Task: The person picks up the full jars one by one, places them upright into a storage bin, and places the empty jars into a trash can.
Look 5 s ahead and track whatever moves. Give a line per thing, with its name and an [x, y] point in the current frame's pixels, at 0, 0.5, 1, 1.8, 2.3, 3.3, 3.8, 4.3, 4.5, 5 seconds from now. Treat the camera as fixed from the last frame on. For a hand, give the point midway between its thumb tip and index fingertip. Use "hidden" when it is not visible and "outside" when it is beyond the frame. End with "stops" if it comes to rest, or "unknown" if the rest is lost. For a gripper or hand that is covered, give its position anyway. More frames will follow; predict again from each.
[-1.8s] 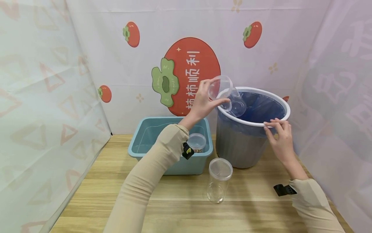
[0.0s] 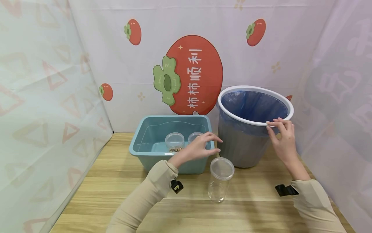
empty clear plastic jar with lid: [220, 181] [220, 181] [220, 181] [220, 180] [220, 181] [216, 167] [214, 145] [213, 125] [211, 116] [215, 93]
left hand: [221, 148] [223, 162] [223, 169] [224, 175] [223, 175] [215, 158] [208, 136] [203, 115] [201, 107] [202, 85]

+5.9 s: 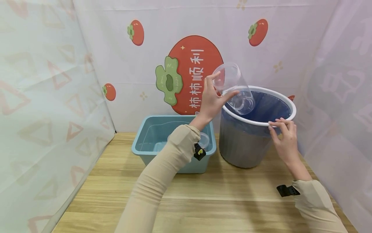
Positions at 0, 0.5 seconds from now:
empty clear plastic jar with lid: [234, 89] [238, 97]
left hand: [230, 81] [236, 90]

